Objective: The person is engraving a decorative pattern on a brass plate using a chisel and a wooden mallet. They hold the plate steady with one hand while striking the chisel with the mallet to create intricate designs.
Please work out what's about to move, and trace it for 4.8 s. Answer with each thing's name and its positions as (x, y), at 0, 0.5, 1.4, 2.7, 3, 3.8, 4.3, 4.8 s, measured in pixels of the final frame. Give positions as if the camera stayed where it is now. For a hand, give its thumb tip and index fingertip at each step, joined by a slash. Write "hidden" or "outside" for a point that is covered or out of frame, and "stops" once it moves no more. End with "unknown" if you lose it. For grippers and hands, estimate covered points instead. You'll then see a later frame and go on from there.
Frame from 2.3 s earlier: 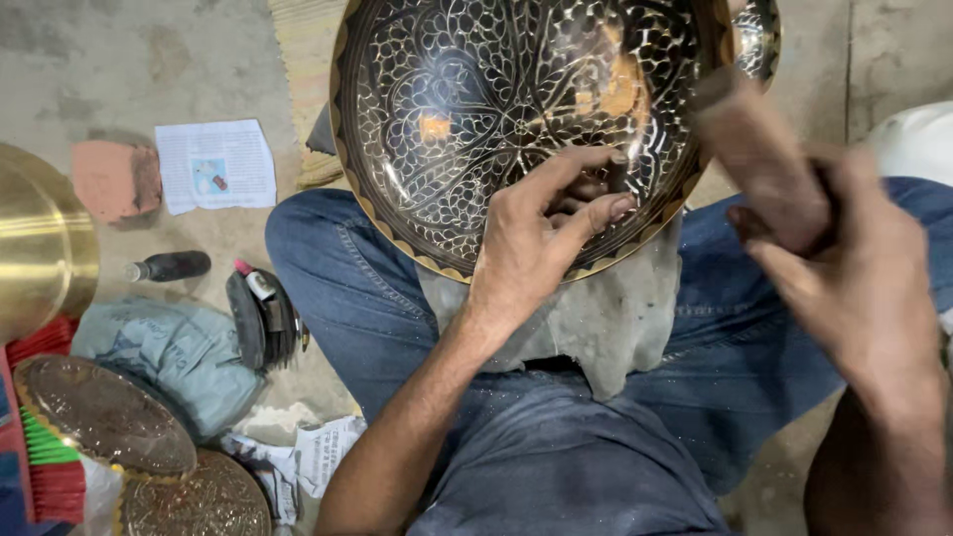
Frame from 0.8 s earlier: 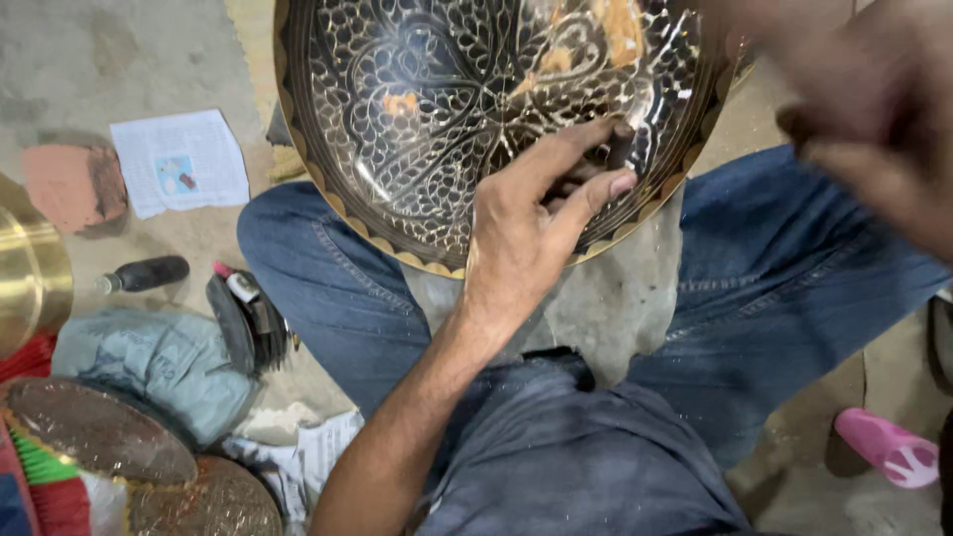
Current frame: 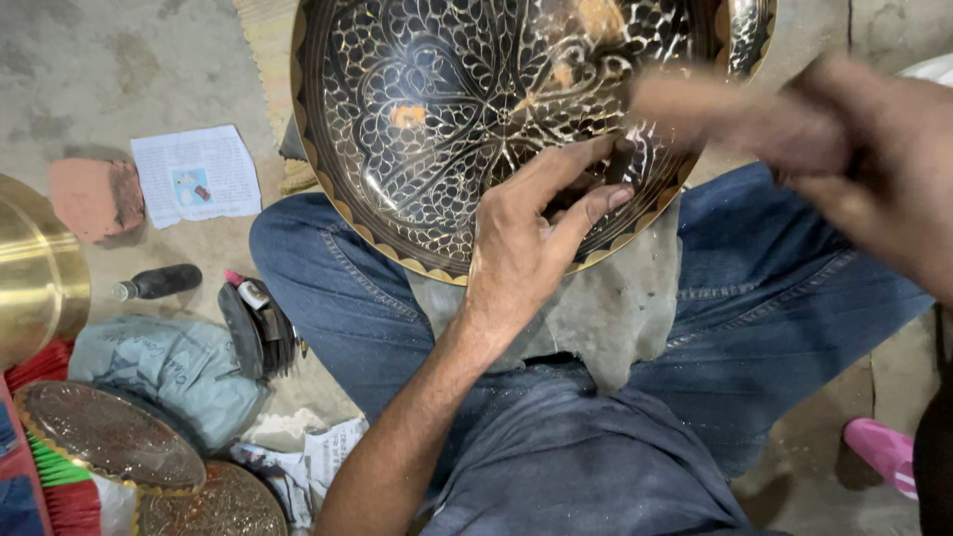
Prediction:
wooden mallet: (744, 119) (807, 83) (774, 139) (756, 150) (776, 128) (708, 161) (695, 137) (689, 142)
small metal chisel: (619, 162) (617, 167) (610, 181) (610, 183) (532, 189) (580, 189) (572, 186) (576, 182)
left hand: (622, 198)/(612, 141) (622, 204)/(609, 147) (611, 217)/(601, 161) (606, 220)/(601, 163) (559, 209)/(550, 156) (583, 220)/(575, 171) (585, 215)/(571, 168) (583, 211)/(570, 162)
right hand: (796, 188)/(797, 131) (757, 182)/(771, 89) (763, 210)/(769, 155) (746, 224)/(766, 165) (742, 204)/(791, 153) (724, 232)/(749, 155) (760, 201)/(753, 128) (746, 173)/(736, 101)

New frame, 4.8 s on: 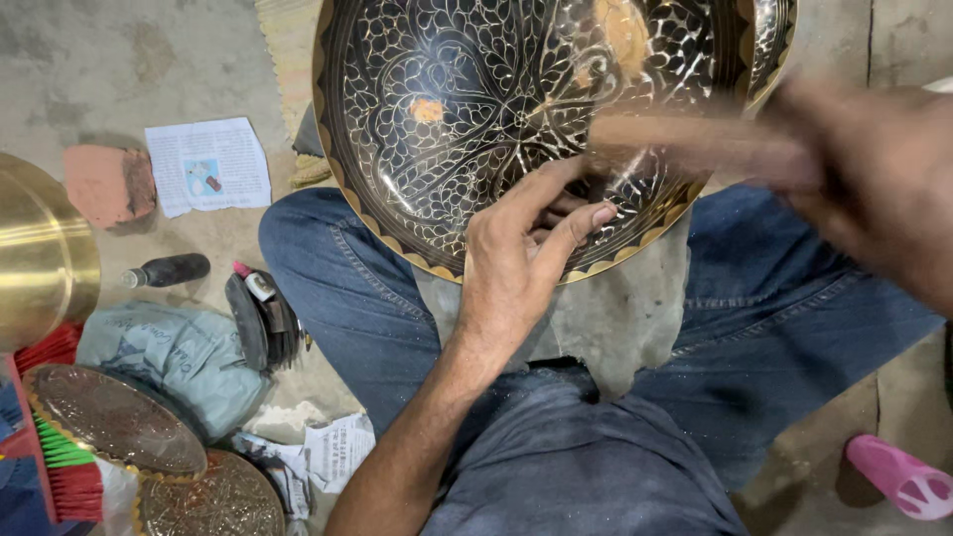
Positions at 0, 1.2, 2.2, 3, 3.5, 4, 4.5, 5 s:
wooden mallet: (712, 146) (717, 169) (746, 121) (716, 190) (756, 172) (788, 139) (709, 199) (770, 172)
small metal chisel: (596, 183) (591, 192) (597, 186) (593, 196) (600, 194) (602, 195) (595, 202) (506, 165)
left hand: (602, 213)/(590, 162) (594, 214)/(587, 161) (601, 217)/(590, 164) (602, 221)/(593, 165) (601, 224)/(594, 170) (598, 227)/(597, 170) (597, 229)/(594, 177) (528, 203)/(514, 149)
right hand: (769, 179)/(762, 106) (767, 211)/(769, 147) (770, 223)/(787, 162) (765, 242)/(780, 178) (752, 249)/(765, 187) (757, 240)/(785, 168) (765, 257)/(784, 199) (765, 247)/(799, 196)

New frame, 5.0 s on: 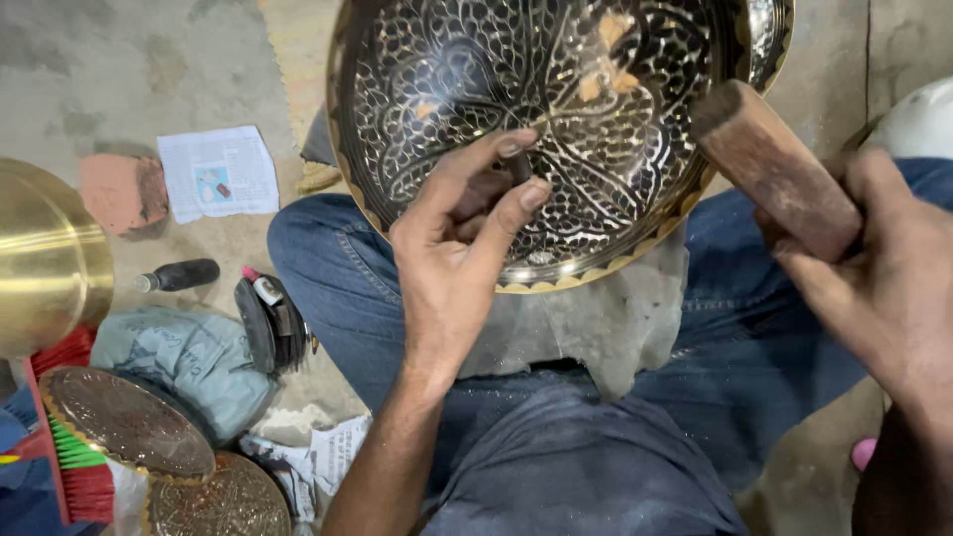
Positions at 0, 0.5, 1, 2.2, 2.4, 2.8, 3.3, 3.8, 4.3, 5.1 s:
wooden mallet: (777, 170) (720, 202) (689, 191) (692, 197) (715, 194) (767, 157) (699, 212) (690, 218) (695, 220) (718, 219)
small metal chisel: (518, 164) (577, 190) (582, 196) (582, 195) (587, 193) (589, 195) (585, 198) (584, 201) (589, 200) (595, 204)
left hand: (540, 201)/(525, 149) (581, 220)/(577, 171) (583, 226)/(577, 171) (588, 224)/(583, 170) (587, 222)/(588, 170) (586, 224)/(588, 173) (585, 228)/(590, 178) stops
right hand: (774, 243)/(807, 193) (748, 272)/(771, 214) (742, 256)/(758, 199) (745, 256)/(772, 206) (741, 264)/(775, 217) (726, 260)/(757, 203) (740, 271)/(767, 228) (727, 268)/(767, 225) (721, 277)/(756, 225) (706, 289)/(749, 240)

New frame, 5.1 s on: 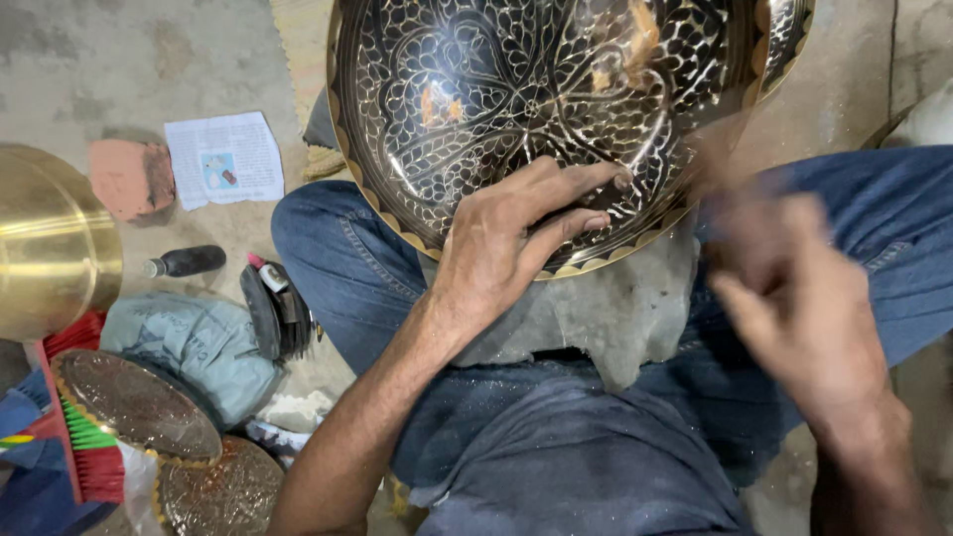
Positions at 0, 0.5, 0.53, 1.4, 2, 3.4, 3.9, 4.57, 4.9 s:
engraved black and brass plate: (542, 100) (542, 100) (542, 100) (542, 100) (542, 100) (567, 20) (571, 93) stops
wooden mallet: (737, 208) (691, 218) (694, 222) (721, 227) (805, 196) (856, 135) (858, 60) (792, 126) (685, 153)
small metal chisel: (610, 191) (603, 198) (603, 198) (613, 199) (613, 199) (278, 126) (357, 155) (527, 178) (548, 182)
left hand: (598, 222)/(612, 167) (599, 229)/(616, 174) (600, 230)/(617, 175) (598, 231)/(619, 176) (598, 233)/(619, 177) (300, 38)/(302, 64) (381, 123)/(365, 129) (553, 200)/(529, 160) (565, 206)/(549, 157)
right hand: (723, 280)/(769, 229) (715, 280)/(755, 228) (722, 282)/(763, 230) (723, 284)/(760, 234) (720, 274)/(764, 229) (890, 71)/(882, 55) (743, 124)/(786, 102) (741, 194)/(806, 138) (727, 234)/(746, 127)

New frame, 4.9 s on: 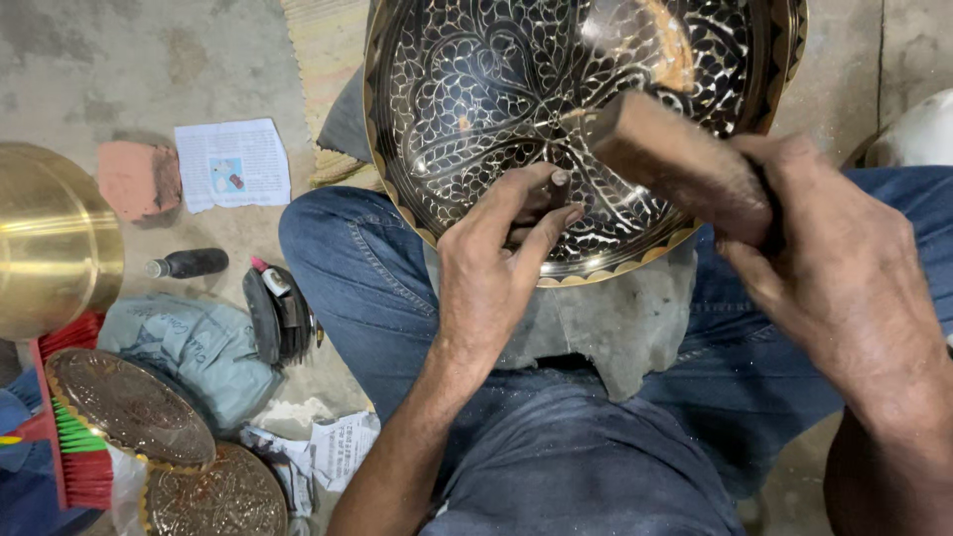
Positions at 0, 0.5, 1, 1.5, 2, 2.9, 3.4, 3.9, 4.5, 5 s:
wooden mallet: (685, 167) (689, 167) (754, 122) (705, 166) (715, 154) (717, 153) (709, 141) (680, 190) (708, 153) (708, 173)
small metal chisel: (552, 192) (567, 189) stops
right hand: (726, 245)/(744, 142) (735, 249)/(757, 158) (754, 210)/(788, 147) (734, 239)/(761, 183) (741, 247)/(766, 183) (747, 221)/(778, 164) (737, 242)/(766, 178) (746, 250)/(760, 189) (749, 223)/(777, 167) (741, 248)/(761, 185)

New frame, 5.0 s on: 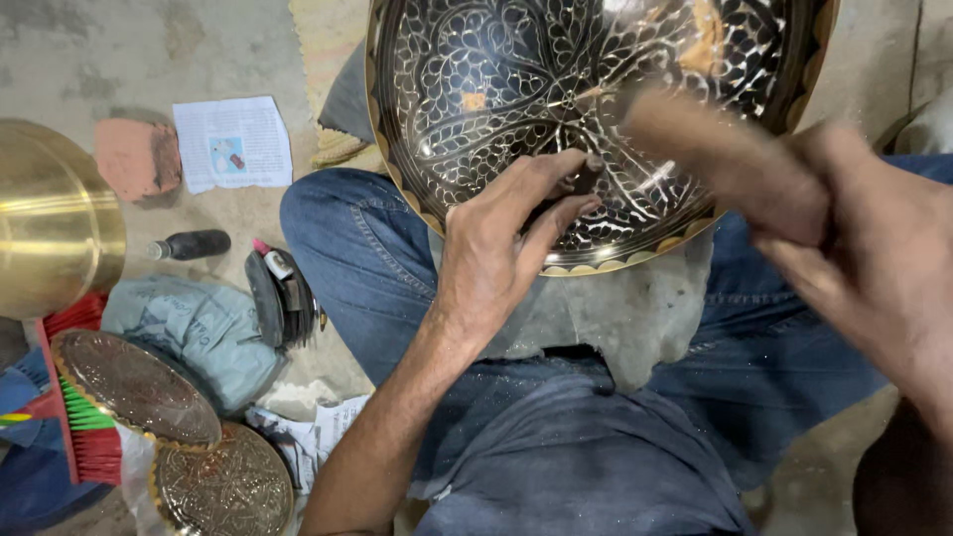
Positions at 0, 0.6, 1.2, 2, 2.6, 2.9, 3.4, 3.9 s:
wooden mallet: (730, 161) (735, 145) (693, 182) (702, 188) (696, 171) (691, 180) (714, 190) (865, 102)
small metal chisel: (587, 176) (585, 176) (578, 184) (572, 189) (570, 181) (567, 184) (574, 176) (576, 175)
right hand: (761, 242)/(787, 176) (769, 240)/(801, 172) (763, 243)/(798, 180) (760, 261)/(776, 188) (767, 234)/(780, 158) (762, 236)/(777, 157) (769, 243)/(783, 172) (774, 187)/(810, 159)

